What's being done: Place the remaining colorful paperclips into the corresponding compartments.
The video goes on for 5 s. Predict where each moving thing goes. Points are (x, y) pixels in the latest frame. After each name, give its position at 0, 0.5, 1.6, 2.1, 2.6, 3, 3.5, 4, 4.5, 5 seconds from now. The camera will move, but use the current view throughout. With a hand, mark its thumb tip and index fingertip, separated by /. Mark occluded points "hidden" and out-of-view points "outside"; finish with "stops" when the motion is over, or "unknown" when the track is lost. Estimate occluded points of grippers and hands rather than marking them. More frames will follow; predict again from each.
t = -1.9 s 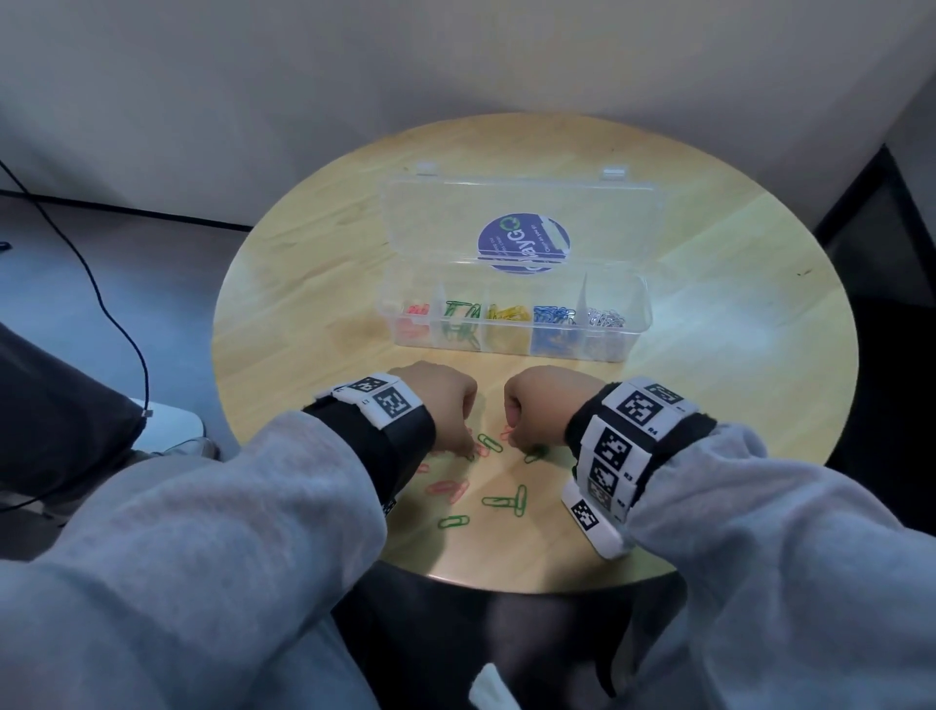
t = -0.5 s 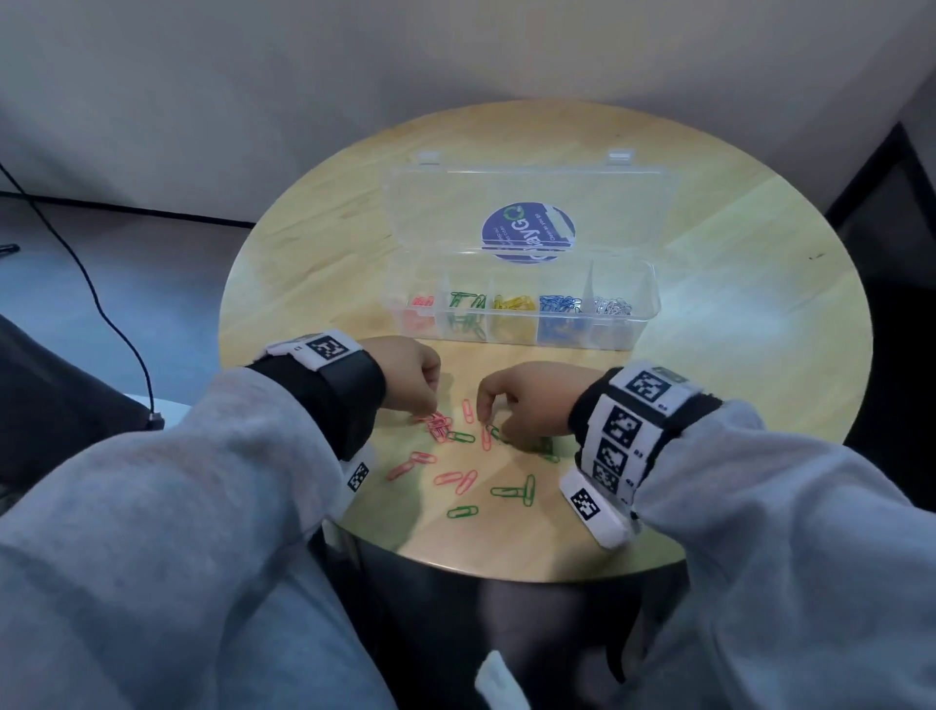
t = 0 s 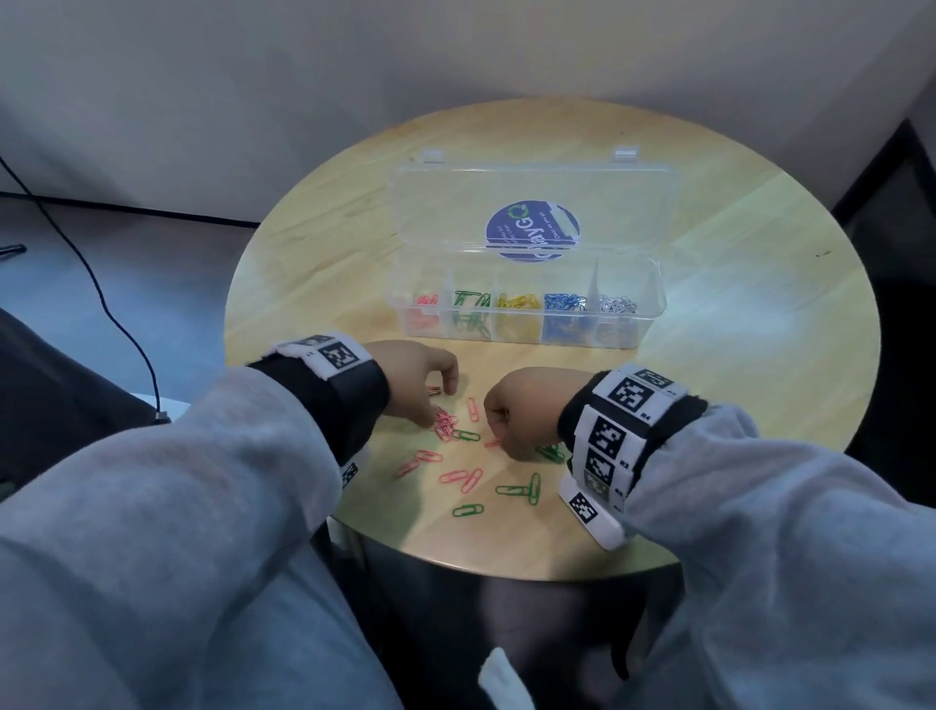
bunch of red paperclips: (443, 425) (449, 420) hidden hidden (387, 365) hidden hidden hidden (387, 387) hidden
bunch of red paperclips: hidden (524, 371) hidden hidden hidden (518, 421) hidden hidden hidden (488, 392)
left hand: (431, 418)/(448, 395) (449, 424)/(442, 415) (425, 373)/(423, 363) (432, 405)/(424, 396) (399, 348)/(395, 355) (384, 382)/(371, 381) (407, 428)/(423, 416) (418, 437)/(412, 436) (394, 369)/(385, 366) (414, 452)/(402, 447)
right hand: (518, 433)/(505, 438) (520, 362)/(521, 364) (483, 407)/(499, 401) (464, 410)/(481, 411) (493, 406)/(498, 403) (506, 409)/(480, 420) (468, 479)/(447, 464) (461, 477)/(450, 478) (469, 488)/(464, 488) (482, 412)/(493, 406)

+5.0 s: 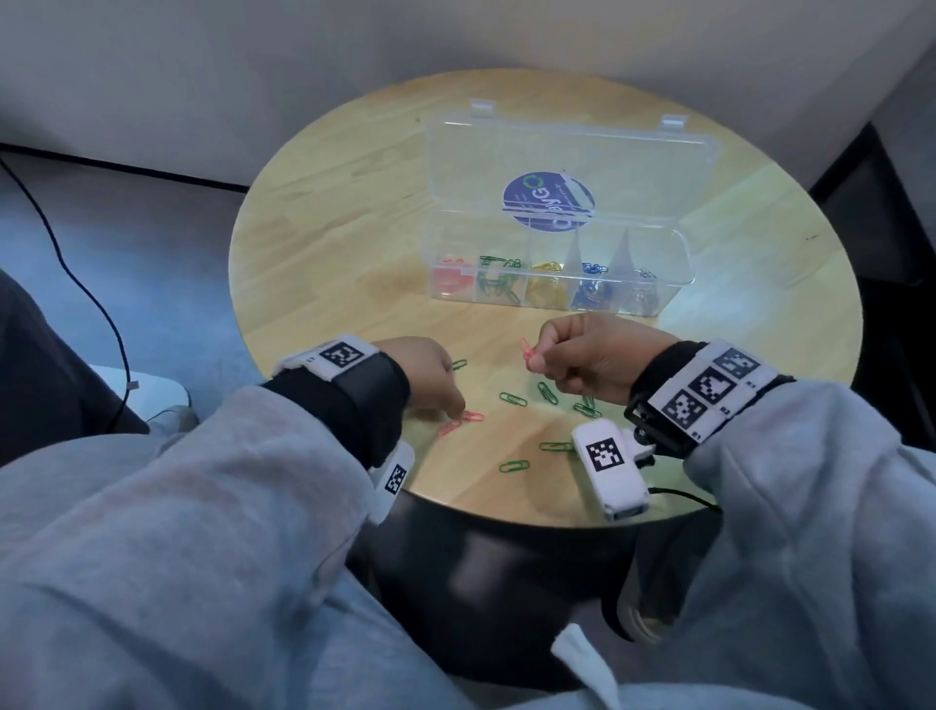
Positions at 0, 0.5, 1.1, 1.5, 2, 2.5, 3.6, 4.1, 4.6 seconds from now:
bunch of red paperclips: hidden hidden (421, 325) (415, 310) (413, 272) (423, 237) (454, 257) hidden hidden
bunch of red paperclips: (529, 353) (553, 344) (557, 336) (560, 330) (564, 323) (507, 232) (458, 258) hidden hidden
bunch of green paperclips: hidden hidden hidden hidden hidden hidden (441, 375) (449, 371) (466, 362)
left hand: (459, 411)/(447, 405) (462, 428)/(450, 425) (431, 309)/(425, 304) (427, 298)/(417, 293) (413, 213)/(424, 244) (387, 156)/(441, 204) (412, 343)/(441, 330) (426, 376)/(424, 378) (463, 369)/(457, 357)
right hand: (530, 371)/(551, 361) (542, 334)/(535, 325) (472, 424)/(471, 408) (479, 406)/(488, 404) (544, 305)/(532, 296) (513, 147)/(479, 211) (592, 385)/(583, 354) (580, 393)/(592, 369) (582, 387)/(584, 380)

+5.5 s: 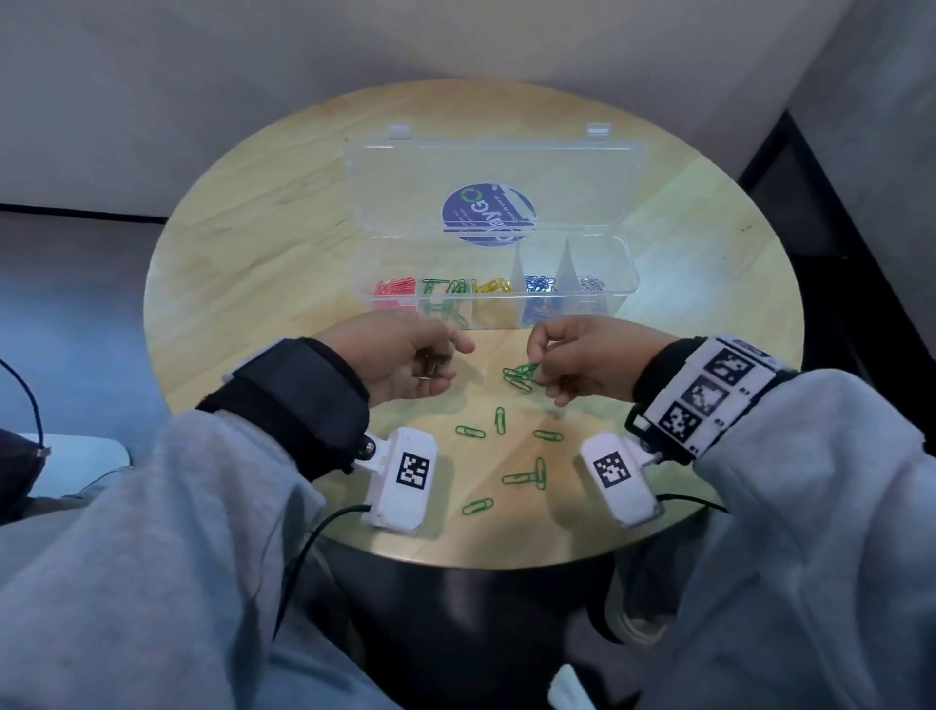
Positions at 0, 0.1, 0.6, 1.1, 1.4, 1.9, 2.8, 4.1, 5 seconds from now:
bunch of green paperclips: (531, 372) (545, 354) (576, 354) (580, 360) (581, 370) (581, 366) (581, 360) hidden hidden
green paperclip: (477, 507) (477, 507) (477, 507) (477, 507) (477, 507) (477, 507) (477, 507) (477, 507) (470, 426)
left hand: (446, 348)/(466, 350) (450, 347)/(467, 354) (476, 421)/(513, 393) (492, 413)/(493, 405) (497, 419)/(498, 412) (480, 401)/(473, 408) (488, 350)/(476, 347) (469, 401)/(462, 386) (487, 475)/(473, 460)
right hand: (538, 375)/(537, 363) (551, 354)/(551, 342) (566, 341)/(571, 335) (572, 345)/(558, 340) (546, 352)/(551, 359) (538, 439)/(542, 417) (554, 348)/(537, 341) (531, 405)/(532, 402) (548, 464)/(545, 452)

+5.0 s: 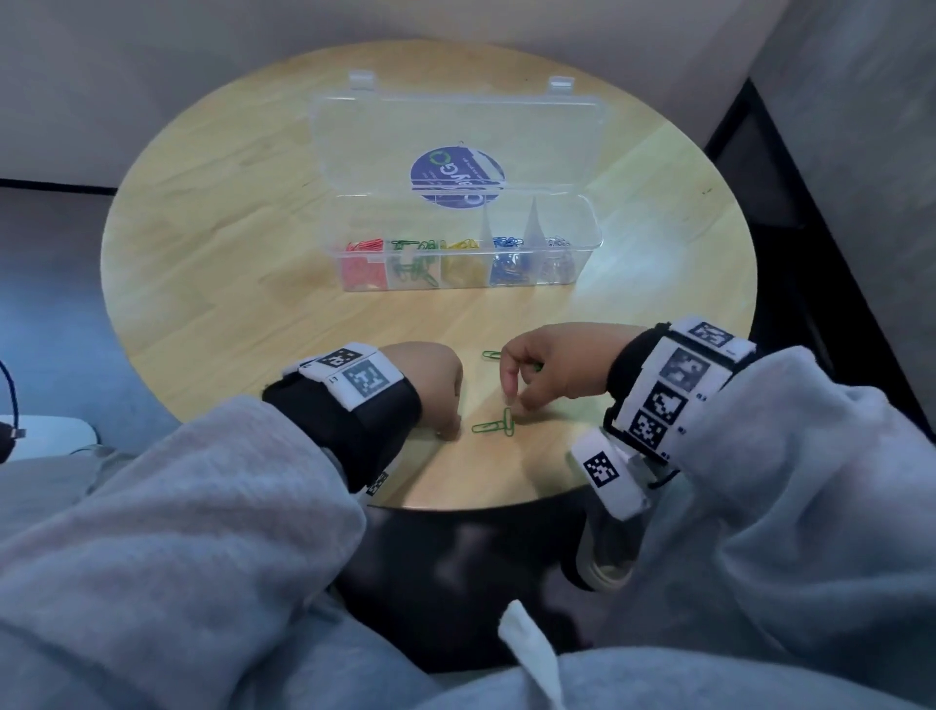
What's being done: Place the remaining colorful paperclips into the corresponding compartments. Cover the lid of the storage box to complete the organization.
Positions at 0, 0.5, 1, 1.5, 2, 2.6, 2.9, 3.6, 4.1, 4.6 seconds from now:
clear plastic storage box lid: (459, 142) (459, 142) (459, 142) (459, 142) (459, 142) (459, 142) (459, 142) (459, 142) (467, 148) (478, 227)
bunch of green paperclips: hidden hidden (410, 335) hidden hidden (382, 277) (377, 233) (410, 238) (410, 238) hidden
bunch of green paperclips: hidden hidden hidden (551, 327) (543, 318) (532, 307) (492, 247) (415, 239) (415, 239) hidden
green paperclip: (439, 375) (434, 330) hidden hidden hidden hidden hidden hidden hidden hidden
green paperclip: (507, 422) (487, 428) (510, 382) hidden hidden hidden hidden hidden hidden hidden
green paperclip: (487, 426) (487, 426) (487, 426) (487, 426) (472, 419) (424, 281) (397, 204) hidden hidden hidden
left hand: (458, 425)/(445, 412) (434, 345)/(421, 339) (422, 330)/(422, 318) (472, 408)/(474, 385) (465, 416)/(460, 414) (392, 252)/(399, 258) (385, 207)/(395, 210) (368, 112)/(378, 113) (386, 148)/(342, 73) (400, 253)/(379, 200)
right hand: (515, 411)/(512, 399) (488, 432)/(469, 418) (519, 384)/(522, 382) (538, 315)/(529, 322) (493, 354)/(499, 342) (496, 296)/(507, 301) (454, 231)/(470, 236) (457, 151)/(436, 151) (544, 157)/(552, 115) (551, 269)/(558, 226)

